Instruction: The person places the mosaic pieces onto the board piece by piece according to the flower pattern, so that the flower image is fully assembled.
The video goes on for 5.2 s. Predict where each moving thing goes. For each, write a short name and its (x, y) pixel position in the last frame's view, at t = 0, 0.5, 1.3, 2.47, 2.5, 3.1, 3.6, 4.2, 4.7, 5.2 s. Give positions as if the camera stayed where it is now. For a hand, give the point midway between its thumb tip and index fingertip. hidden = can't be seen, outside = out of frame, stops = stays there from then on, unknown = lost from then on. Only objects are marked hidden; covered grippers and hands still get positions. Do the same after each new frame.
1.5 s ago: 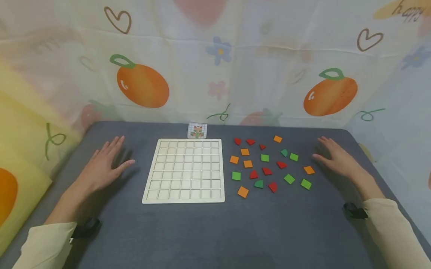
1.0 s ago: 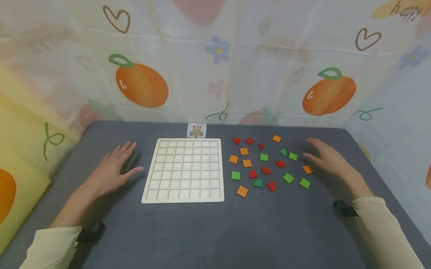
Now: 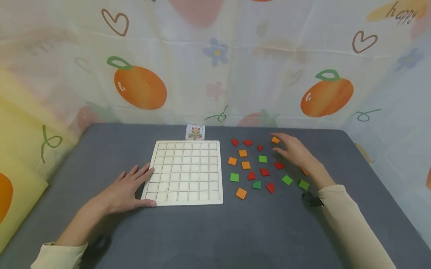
red quarter-circle tile: (235, 142) (235, 142) (235, 142) (234, 145) (234, 146) (233, 145) (224, 146) (212, 147) (205, 149) (197, 152)
right hand: (268, 142) (254, 143) (236, 141) (229, 143) (229, 143) (229, 143) (219, 143) (207, 145) (200, 145) (192, 149)

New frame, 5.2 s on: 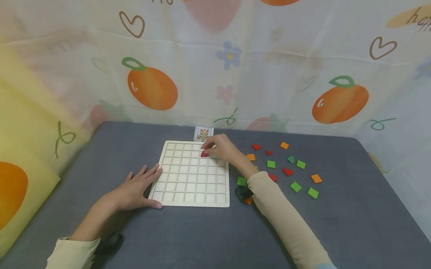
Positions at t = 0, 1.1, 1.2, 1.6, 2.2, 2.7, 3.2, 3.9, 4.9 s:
small red triangle tile: (268, 152) (268, 152) (268, 152) (268, 152) hidden hidden (269, 152) (270, 149) (250, 146)
right hand: (200, 151) (199, 153) (200, 152) (216, 147) (246, 147) (261, 149) (261, 151) (262, 151) (242, 148)

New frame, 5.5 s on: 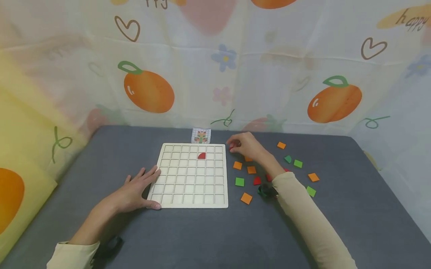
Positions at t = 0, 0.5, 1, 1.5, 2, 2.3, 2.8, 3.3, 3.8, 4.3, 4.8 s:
small red triangle tile: (232, 146) (216, 147) (203, 147) (194, 149) (191, 151) (191, 151) (191, 152) stops
right hand: (225, 148) (210, 149) (198, 150) (188, 151) (185, 152) (185, 152) (185, 152) (189, 148) (204, 145) (221, 147) (236, 146)

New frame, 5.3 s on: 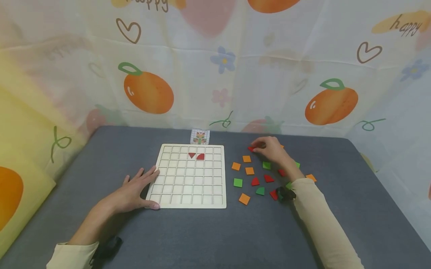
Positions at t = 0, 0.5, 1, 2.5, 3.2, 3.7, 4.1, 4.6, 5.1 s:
red quarter-circle tile: (251, 148) (251, 148) (252, 147) (223, 150) (200, 148) (187, 153) (183, 155) stops
right hand: (247, 148) (246, 148) (246, 148) (215, 148) (193, 150) (179, 151) (175, 153) stops

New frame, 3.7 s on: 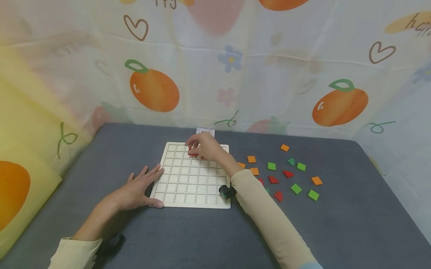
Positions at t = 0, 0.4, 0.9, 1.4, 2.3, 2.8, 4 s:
right hand: (184, 150) (179, 151) (178, 152) (179, 152) (181, 150) (197, 151) (244, 156)

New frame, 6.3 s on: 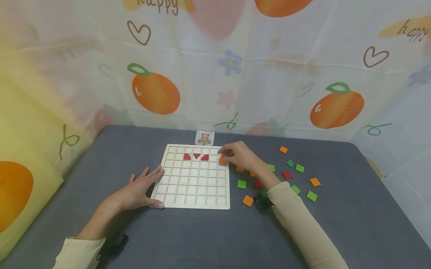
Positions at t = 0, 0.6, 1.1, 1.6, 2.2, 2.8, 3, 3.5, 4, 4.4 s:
orange square tile: (223, 161) (209, 163) (204, 164) stops
right hand: (217, 157) (203, 159) (197, 161) (197, 162) (199, 163) (219, 161) (226, 162) (233, 168) stops

